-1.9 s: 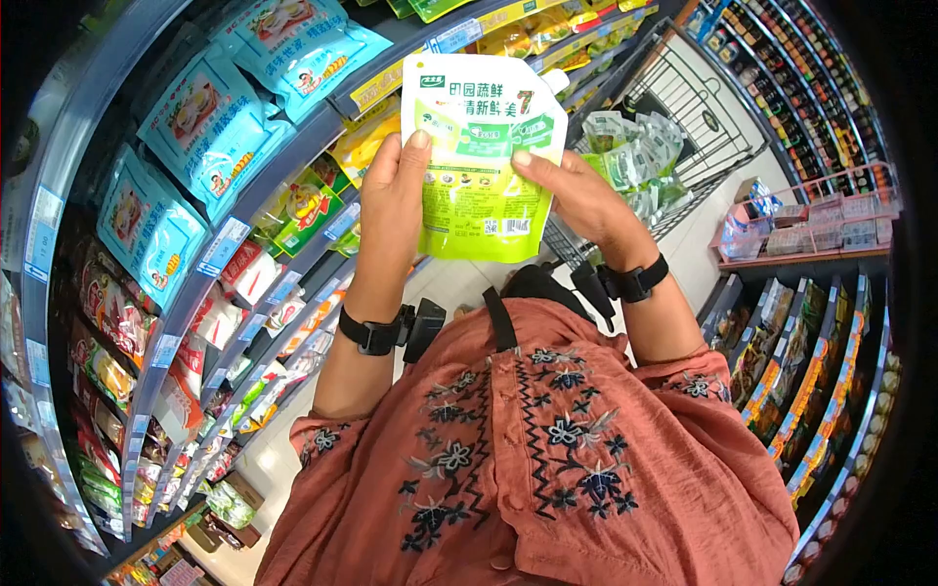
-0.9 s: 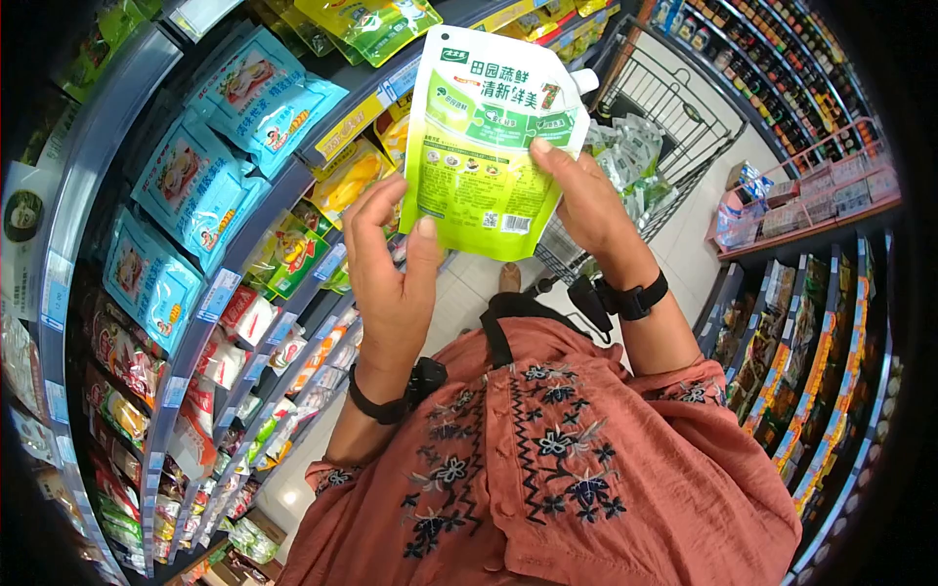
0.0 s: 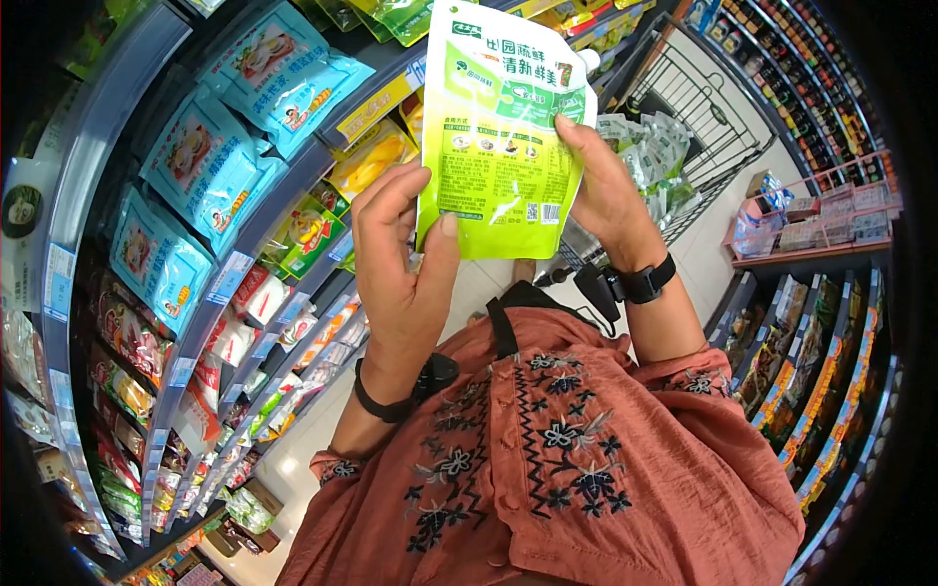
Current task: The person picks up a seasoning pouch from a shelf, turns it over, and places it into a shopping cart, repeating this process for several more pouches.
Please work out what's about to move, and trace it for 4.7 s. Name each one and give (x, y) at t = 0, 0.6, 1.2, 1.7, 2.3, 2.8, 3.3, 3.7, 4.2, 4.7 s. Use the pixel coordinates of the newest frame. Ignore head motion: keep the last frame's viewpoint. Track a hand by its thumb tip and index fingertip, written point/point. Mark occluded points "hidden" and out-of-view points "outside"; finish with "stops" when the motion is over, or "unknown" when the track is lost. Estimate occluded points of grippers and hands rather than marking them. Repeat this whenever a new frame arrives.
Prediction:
green and white spouted seasoning pouch: (501, 132) (495, 135) (383, 122) (400, 140) (400, 87) outside hidden hidden hidden hidden
left hand: (445, 219)/(417, 172) (472, 247)/(436, 180) (420, 220)/(414, 165) (389, 225)/(387, 160) (395, 205)/(369, 136) (290, 134)/(283, 75) (226, 225)/(247, 180) (228, 257)/(241, 221) (227, 260)/(238, 230) unknown
right hand: (563, 116)/(513, 116) (547, 138)/(512, 144) (548, 236)/(533, 144) (511, 200)/(480, 182) (506, 152)/(471, 138) outside unknown

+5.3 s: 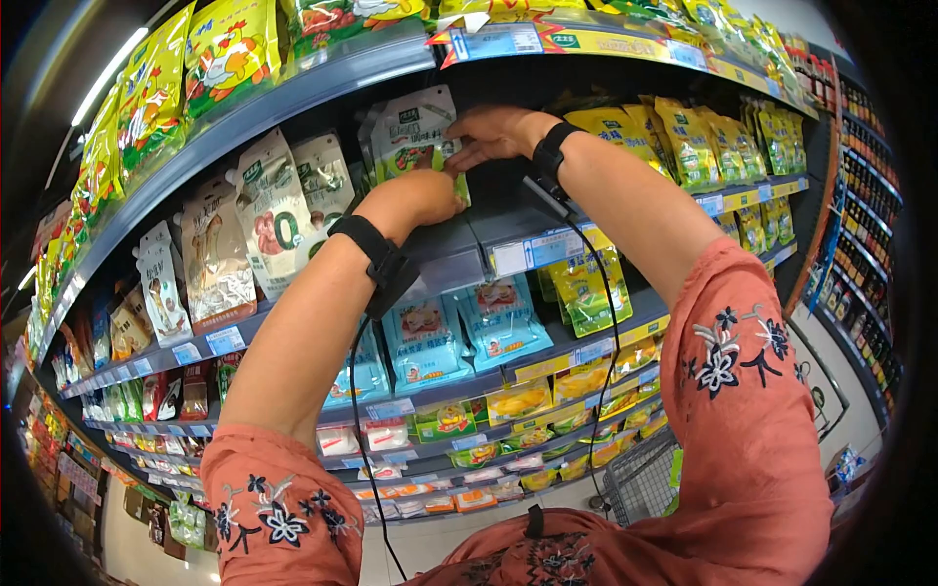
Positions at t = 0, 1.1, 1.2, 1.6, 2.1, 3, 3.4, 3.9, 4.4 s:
left hand: (466, 204)/(448, 180) (447, 190)/(428, 177) (447, 189)/(427, 175) (508, 183)/(493, 162) (617, 451)/(638, 410) (640, 435)/(637, 430) (658, 434)/(652, 432) (648, 438)/(640, 439) (645, 446)/(636, 450)
right hand: (441, 132)/(444, 138) (448, 126)/(450, 136) (461, 124)/(463, 130) (567, 110)/(543, 124) (716, 270)/(684, 277) (776, 388)/(771, 391) (742, 443)/(740, 446) (717, 459)/(717, 461) (714, 461)/(719, 462)

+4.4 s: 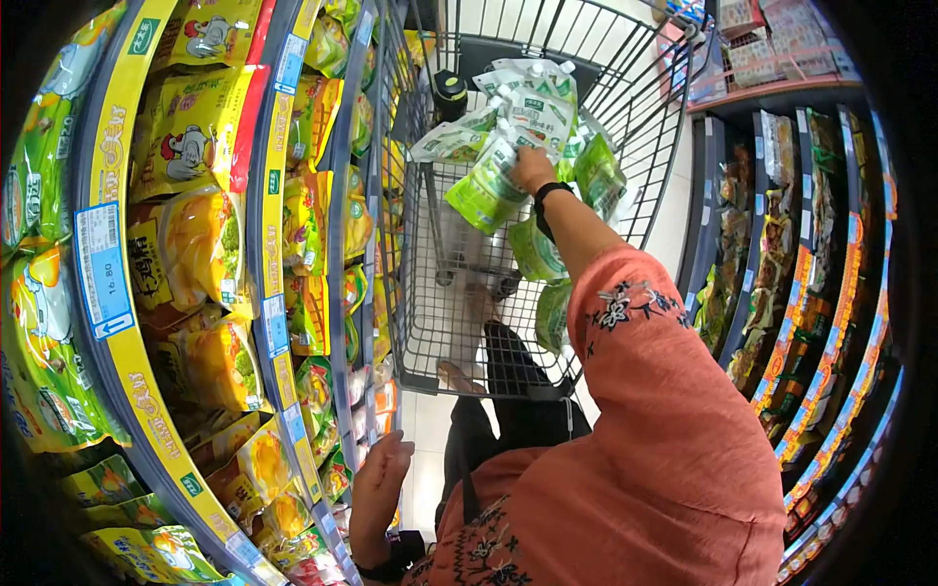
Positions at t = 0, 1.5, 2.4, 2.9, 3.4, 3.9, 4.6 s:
green and white spouted seasoning pouch: (491, 183) outside outside hidden hidden hidden hidden
left hand: (402, 455)/(399, 437) outside outside unknown

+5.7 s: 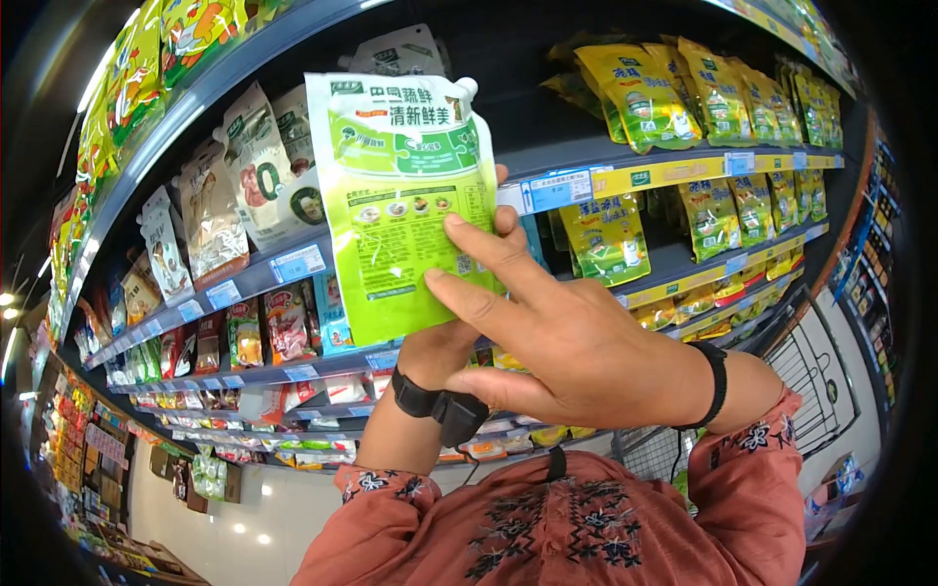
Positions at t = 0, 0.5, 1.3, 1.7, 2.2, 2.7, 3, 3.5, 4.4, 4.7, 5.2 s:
green and white spouted seasoning pouch: (410, 205) (404, 215) (390, 193) (490, 130) (449, 104) (425, 97) (416, 99) (409, 96) stops
left hand: (446, 221)/(497, 190) (399, 211)/(490, 184) (394, 204)/(459, 185) (392, 121)/(409, 131) (393, 127)/(368, 113) (425, 168)/(402, 141) (440, 159)/(415, 140) (440, 144)/(416, 134) (444, 146)/(426, 140) (441, 143)/(420, 148) (439, 139)/(418, 143)
right hand: (474, 379)/(451, 280) (462, 360)/(437, 308) (480, 337)/(452, 246) (501, 163)/(493, 159) (482, 97)/(482, 115) (452, 96)/(453, 102) (441, 99)/(443, 107) (436, 98)/(441, 109) (415, 126)/(408, 122) (415, 128)/(413, 125) (463, 102)/(462, 103)

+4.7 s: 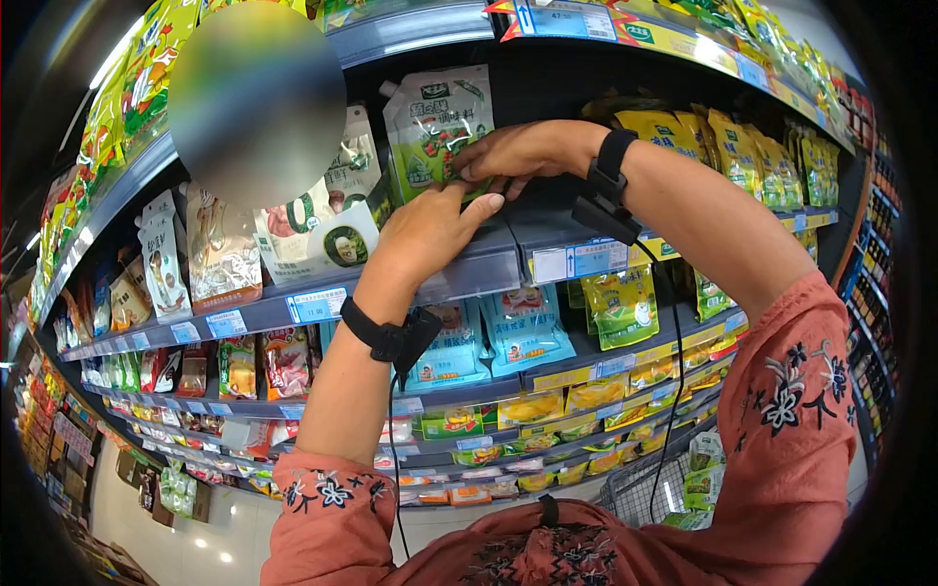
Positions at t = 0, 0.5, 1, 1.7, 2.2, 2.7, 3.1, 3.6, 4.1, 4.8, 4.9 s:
green and white spouted seasoning pouch: hidden hidden hidden (710, 483) (710, 483) (709, 482) (709, 479) (739, 449) (723, 441) (608, 427) (602, 429)
left hand: (495, 198)/(463, 197) (495, 194)/(463, 192) (586, 398)/(589, 368) (635, 457)/(637, 444) (658, 448)/(652, 444) (661, 447)/(651, 447) (650, 458)/(642, 457) (635, 472)/(632, 466) (686, 481)/(699, 430) (583, 455)/(598, 434) (575, 457)/(590, 436)
right hand: (465, 177)/(455, 170) (530, 161)/(517, 158) (732, 267)/(697, 268) (789, 402)/(781, 402) (741, 465)/(738, 465) (727, 486)/(729, 489) (718, 485)/(718, 488) (753, 445)/(751, 455) (755, 427)/(759, 444) (666, 456)/(656, 444) (638, 467)/(628, 450)

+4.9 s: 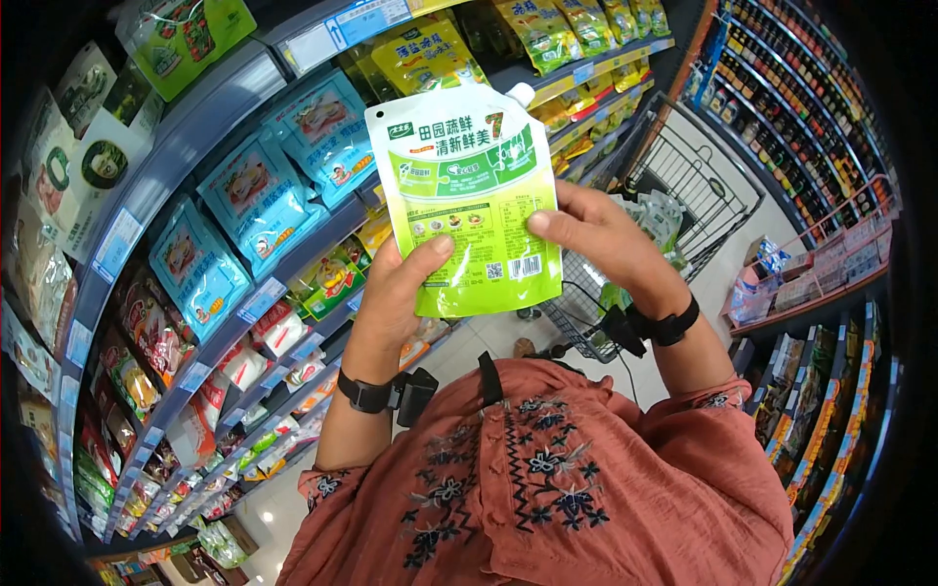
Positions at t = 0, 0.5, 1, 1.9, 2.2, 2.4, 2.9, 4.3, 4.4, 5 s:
green and white spouted seasoning pouch: (469, 201) (428, 226) (383, 177) (302, 41) outside outside outside (158, 12) (158, 11) (133, 8)
left hand: (445, 238)/(456, 211) (417, 273)/(423, 240) (411, 257)/(373, 212) (236, 112)/(266, 74) (136, 29)/(158, 25) (134, 56)/(122, 47) (198, 45)/(174, 25) (230, 35)/(202, 58) (231, 36)/(205, 58) (260, 114)/(247, 85)
right hand: (532, 215)/(510, 206) (485, 245)/(463, 227) (473, 295)/(464, 202) (403, 64)/(366, 57) outside outside outside outside (216, 1)/outside outside

